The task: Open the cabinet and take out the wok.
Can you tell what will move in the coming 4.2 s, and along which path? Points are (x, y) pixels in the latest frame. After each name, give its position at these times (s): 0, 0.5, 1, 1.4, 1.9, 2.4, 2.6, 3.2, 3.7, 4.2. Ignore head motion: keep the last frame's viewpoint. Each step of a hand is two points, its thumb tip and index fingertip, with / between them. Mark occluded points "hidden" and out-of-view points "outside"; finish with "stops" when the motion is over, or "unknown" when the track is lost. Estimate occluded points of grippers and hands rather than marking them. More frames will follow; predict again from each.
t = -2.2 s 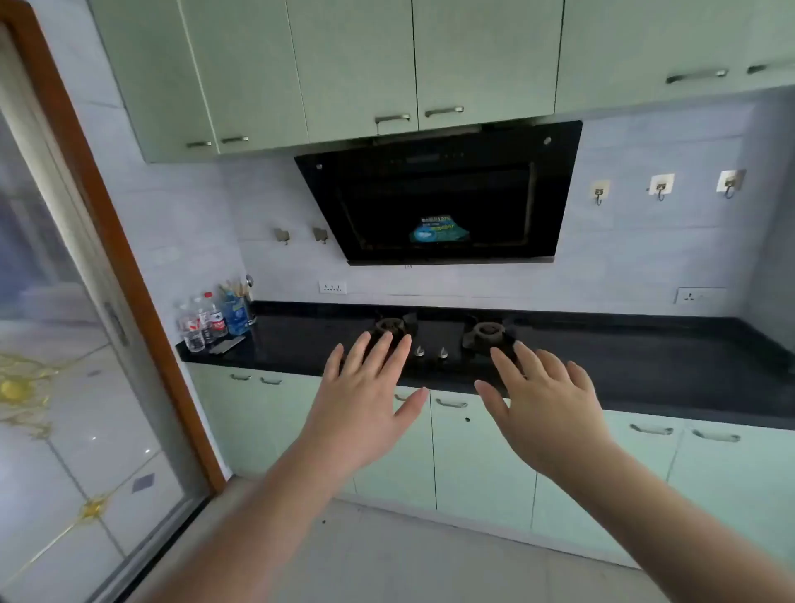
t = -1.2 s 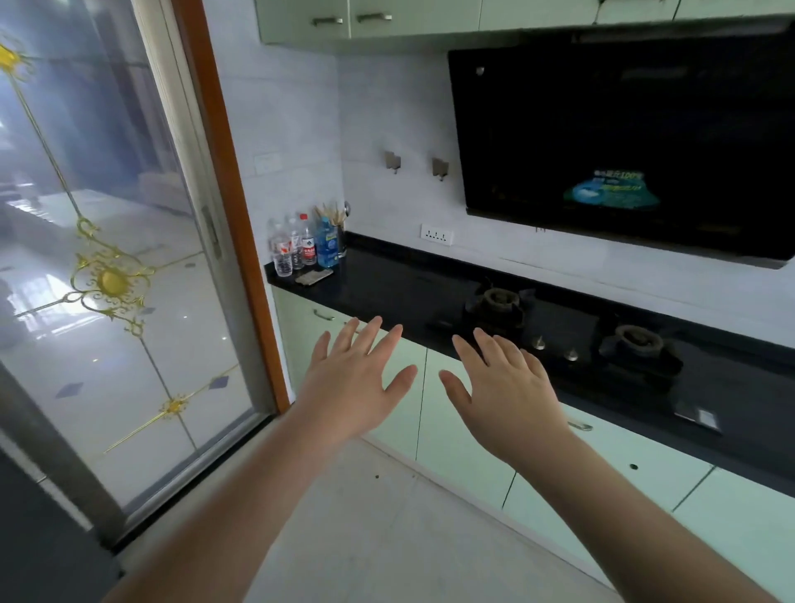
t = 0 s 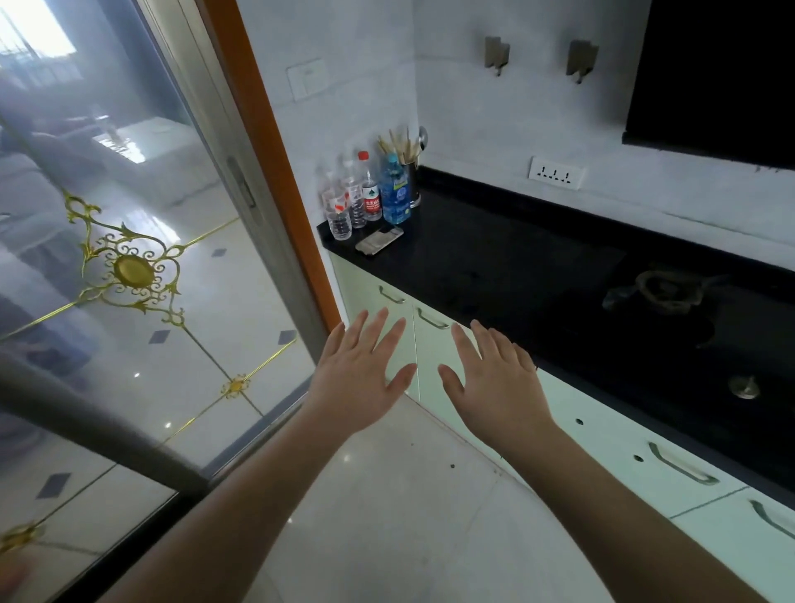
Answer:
pale green cabinet door: (369, 302) (369, 302) (369, 302) (369, 302) (369, 302) (369, 302) (369, 302) (368, 306) (357, 310) (344, 315)
pale green cabinet door: (437, 363) (437, 363) (437, 363) (437, 363) (437, 363) (437, 363) (437, 363) (458, 364) (452, 373) (462, 395)
left hand: (416, 359)/(404, 312) (359, 311)/(361, 279) (363, 299)/(368, 272) (385, 304)/(390, 286) (385, 312)/(394, 298) (382, 312)/(394, 303) (386, 312)/(400, 302) (374, 322)/(397, 299) (355, 329)/(375, 311) (331, 342)/(348, 323)
right hand: (443, 364)/(458, 323) (381, 320)/(401, 293) (371, 306)/(391, 286) (389, 304)/(407, 288) (397, 313)/(413, 300) (397, 315)/(417, 308) (400, 317)/(418, 314) (395, 336)/(407, 332) (377, 343)/(399, 328) (376, 373)/(389, 369)

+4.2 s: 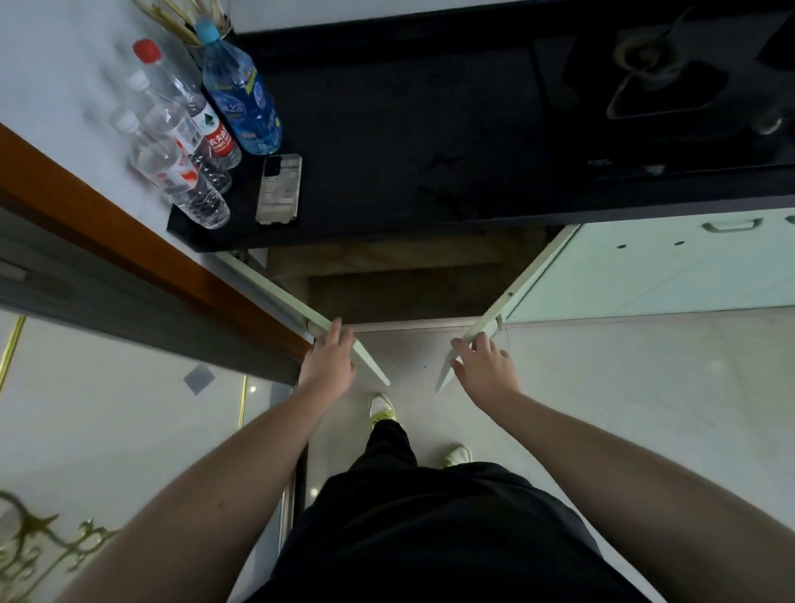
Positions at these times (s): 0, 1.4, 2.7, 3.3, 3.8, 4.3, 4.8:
pale green cabinet door: (302, 316) (272, 335) (236, 337) (244, 339) stops
pale green cabinet door: (512, 302) (560, 332) stops
left hand: (353, 366)/(349, 326) (281, 411)/(286, 387) (240, 398)/(240, 387) (340, 342)/(340, 301) (400, 307)/(396, 271) (413, 298)/(408, 271) (426, 273)/(424, 251)
right hand: (453, 358)/(457, 341) (354, 381)/(362, 362) (323, 403)/(333, 373) (378, 357)/(399, 321) (433, 306)/(447, 271) (445, 303)/(459, 272) (450, 272)/(463, 246)

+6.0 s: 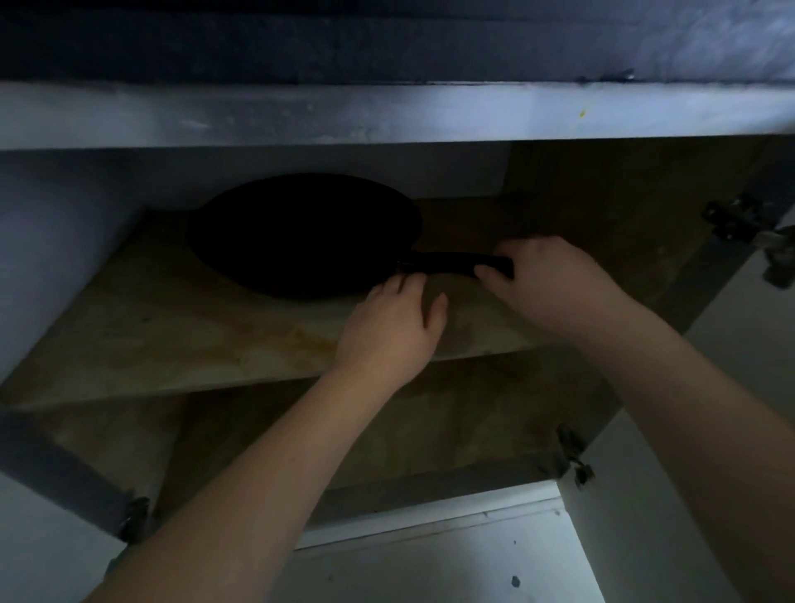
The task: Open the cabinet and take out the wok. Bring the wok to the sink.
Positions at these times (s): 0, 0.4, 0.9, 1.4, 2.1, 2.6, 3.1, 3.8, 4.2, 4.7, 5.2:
black wok with long handle: (307, 235) (321, 227) (347, 232) (339, 260) (277, 489) hidden hidden hidden hidden hidden hidden
left hand: (443, 290)/(427, 267) (402, 292)/(417, 313) (400, 344)/(410, 353) (412, 365)/(393, 376) unknown
right hand: (474, 261)/(491, 259) (412, 347)/(417, 352) (373, 428)/(375, 433) (356, 484)/(365, 501) unknown

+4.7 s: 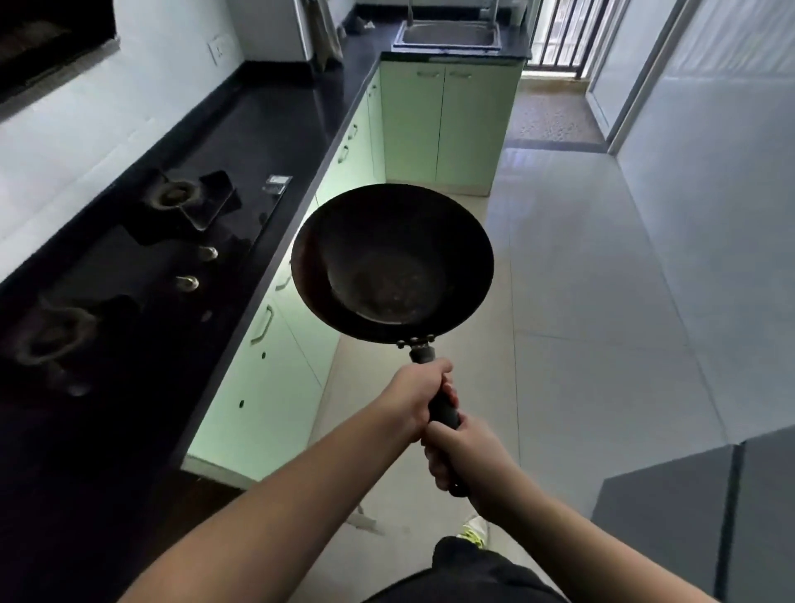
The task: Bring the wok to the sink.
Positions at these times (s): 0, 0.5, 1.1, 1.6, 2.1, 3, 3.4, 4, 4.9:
black wok with long handle: (393, 264) (461, 169) (448, 140) (513, 90) (515, 53) (448, 22) (456, 7) outside outside
left hand: (451, 371)/(442, 374) (501, 272)/(497, 269) (489, 222)/(485, 217) (533, 165)/(532, 157) (531, 123)/(529, 114) (475, 71)/(469, 63) (476, 53)/(472, 43) (461, 39)/(459, 28) (454, 28)/(453, 15)
right hand: (426, 442)/(427, 444) (486, 317)/(487, 317) (474, 249)/(476, 250) (523, 182)/(524, 182) (523, 133)/(525, 133) (465, 78)/(466, 79) (469, 54)/(470, 53) (454, 36)/(455, 33) (444, 19)/(447, 17)

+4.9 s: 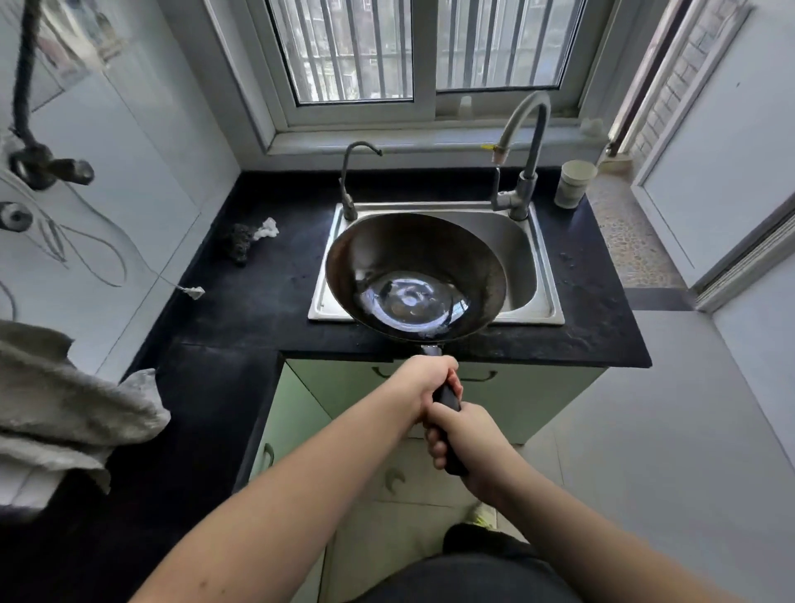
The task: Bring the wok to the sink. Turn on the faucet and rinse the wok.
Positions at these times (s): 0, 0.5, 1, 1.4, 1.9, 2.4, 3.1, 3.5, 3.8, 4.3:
black wok with long handle: (416, 277) (444, 237) (430, 240) (433, 246) (432, 248) (425, 249) (438, 254) (466, 253) stops
left hand: (452, 372)/(450, 384) (463, 310)/(458, 306) (442, 300)/(435, 293) (442, 298)/(433, 295) (439, 290)/(432, 295) (430, 297)/(432, 299) (430, 304)/(423, 303) (443, 302)/(439, 304) (441, 294)/(441, 303) (440, 294)/(439, 303)
right hand: (422, 416)/(431, 421) (441, 332)/(445, 332) (413, 305)/(415, 299) (411, 305)/(418, 300) (408, 297)/(418, 293) (440, 282)/(438, 300) (527, 272)/(514, 284) (530, 229)/(519, 238) (514, 185)/(508, 180) (500, 176)/(487, 175)

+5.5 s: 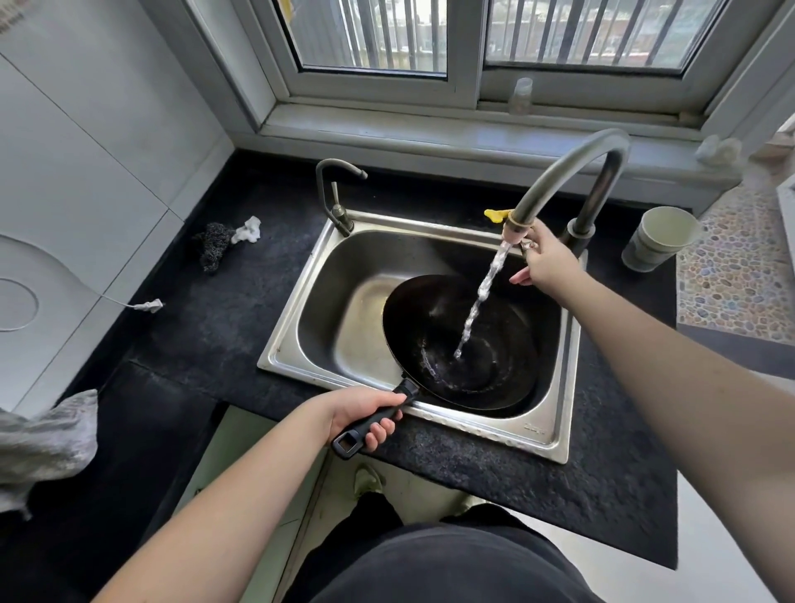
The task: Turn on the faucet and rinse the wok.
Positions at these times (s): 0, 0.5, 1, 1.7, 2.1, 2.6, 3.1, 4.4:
black wok with long handle: (460, 342) (458, 348) (440, 351) (414, 357) (401, 323) (392, 306) (381, 339) (408, 323)
left hand: (406, 398)/(396, 417) (409, 406)/(398, 424) (406, 425)/(400, 434) (402, 408)/(394, 412) (361, 435)/(363, 427) (346, 453)/(345, 447) (350, 436)/(348, 442) (361, 457)/(353, 448)
right hand: (534, 249)/(523, 219) (526, 347)/(506, 348) (439, 412)/(428, 420) (394, 364)/(371, 404) (343, 379)/(324, 400) (333, 399)/(316, 414) (332, 397)/(311, 417) (351, 411)/(345, 428)

